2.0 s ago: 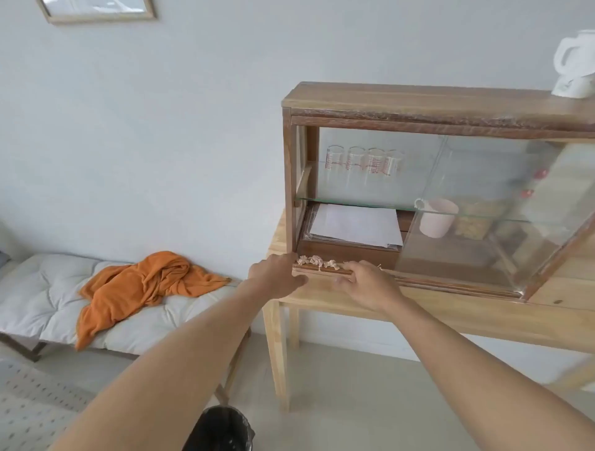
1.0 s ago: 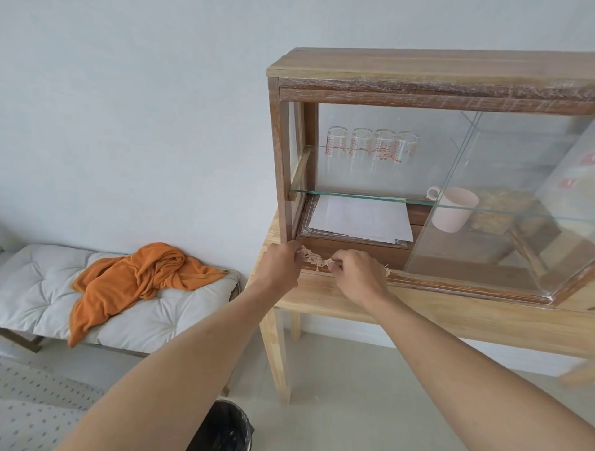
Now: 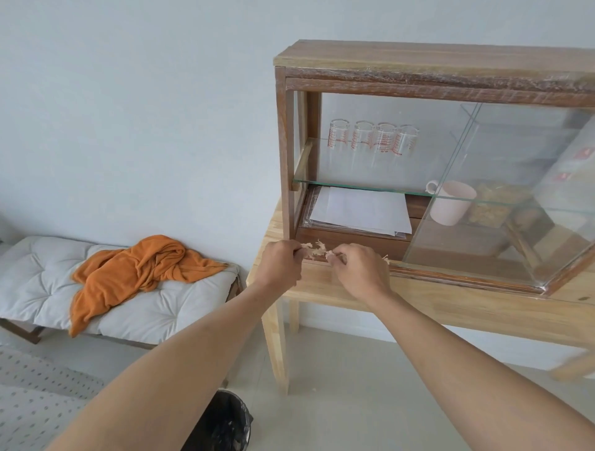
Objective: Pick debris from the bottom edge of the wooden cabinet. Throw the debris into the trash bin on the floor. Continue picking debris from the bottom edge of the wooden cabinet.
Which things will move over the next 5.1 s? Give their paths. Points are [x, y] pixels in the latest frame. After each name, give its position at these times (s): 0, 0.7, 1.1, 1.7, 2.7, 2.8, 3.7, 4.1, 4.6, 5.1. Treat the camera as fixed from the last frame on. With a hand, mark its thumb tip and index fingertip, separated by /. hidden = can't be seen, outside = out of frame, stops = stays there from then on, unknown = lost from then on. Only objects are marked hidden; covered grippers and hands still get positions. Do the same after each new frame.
pale crumpled debris clump: [311, 248] [166, 385] [168, 429] hidden hidden hidden hidden hidden hidden hidden
pale crumpled debris scrap: [328, 253] [204, 381] [193, 428] hidden hidden hidden hidden hidden hidden hidden
pale crumpled debris scrap: hidden [316, 251] [316, 251] [316, 251] [321, 248] [323, 248] [262, 294] [181, 384] [179, 437] hidden
pale crumpled debris scrap: hidden [349, 257] [349, 257] [349, 257] [354, 255] [354, 255] [294, 300] [214, 381] [201, 423] hidden
left hand: [297, 250]/[300, 262] [161, 386]/[163, 400] [160, 446]/[160, 437] [182, 372]/[179, 349] [321, 248]/[318, 245] [321, 246]/[320, 251] [253, 298]/[260, 301] [165, 396]/[177, 393] [173, 443]/[176, 421] [170, 400]/[172, 374]
right hand: [331, 253]/[331, 254] [202, 377]/[210, 380] [193, 421]/[204, 415] [225, 355]/[236, 339] [353, 253]/[359, 261] [352, 253]/[356, 259] [293, 301]/[293, 301] [213, 381]/[214, 383] [208, 424]/[210, 407] [210, 378]/[218, 360]

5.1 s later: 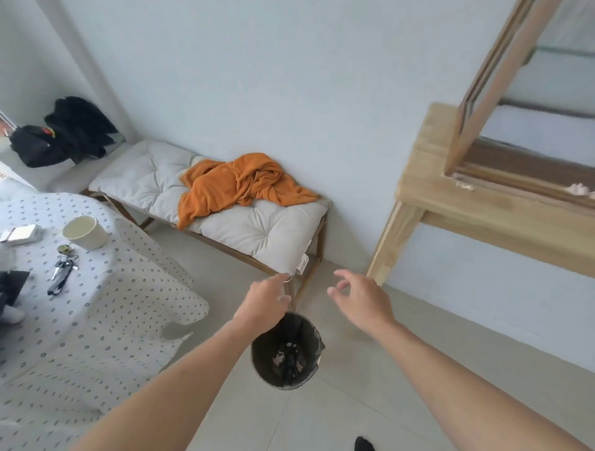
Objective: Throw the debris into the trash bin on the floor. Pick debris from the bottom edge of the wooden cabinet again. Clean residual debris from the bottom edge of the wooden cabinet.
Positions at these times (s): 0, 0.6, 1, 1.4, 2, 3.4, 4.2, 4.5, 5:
pale crumpled debris scrap: [592, 195] [592, 195] [592, 195] outside [527, 210] hidden hidden hidden hidden
tiny pale debris fragment: [464, 185] [464, 185] [464, 185] [464, 185] [464, 185] [464, 185] [464, 185] [417, 206] [345, 239]
left hand: [286, 296]/[288, 275] [422, 201]/[422, 176] [559, 195]/[558, 176] [575, 189]/[574, 189] [469, 202]/[469, 206] [283, 312]/[279, 302] [473, 194]/[452, 187] [462, 185]/[460, 190] [351, 237]/[351, 243]
right hand: [330, 286]/[335, 273] [517, 224]/[516, 213] outside outside [538, 213]/[526, 215] [322, 305]/[324, 294] [535, 215]/[527, 213] [536, 217]/[528, 218] [397, 262]/[395, 269]

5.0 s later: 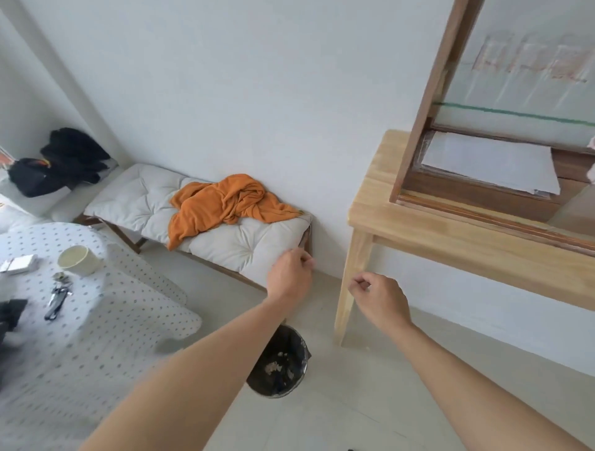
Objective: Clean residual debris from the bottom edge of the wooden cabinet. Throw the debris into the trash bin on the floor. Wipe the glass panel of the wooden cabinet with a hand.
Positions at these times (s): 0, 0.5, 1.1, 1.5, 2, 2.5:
sliding glass cabinet door: [576, 212] [576, 212] [576, 212] [576, 212] outside outside
left hand: [310, 259]/[310, 265] [257, 335]/[258, 325] [357, 179]/[345, 159] [444, 162]/[418, 115] [435, 170]/[418, 115] [427, 177]/[422, 111]
right hand: [350, 281]/[349, 288] [303, 328]/[303, 329] [487, 219]/[479, 233] outside outside [554, 179]/outside

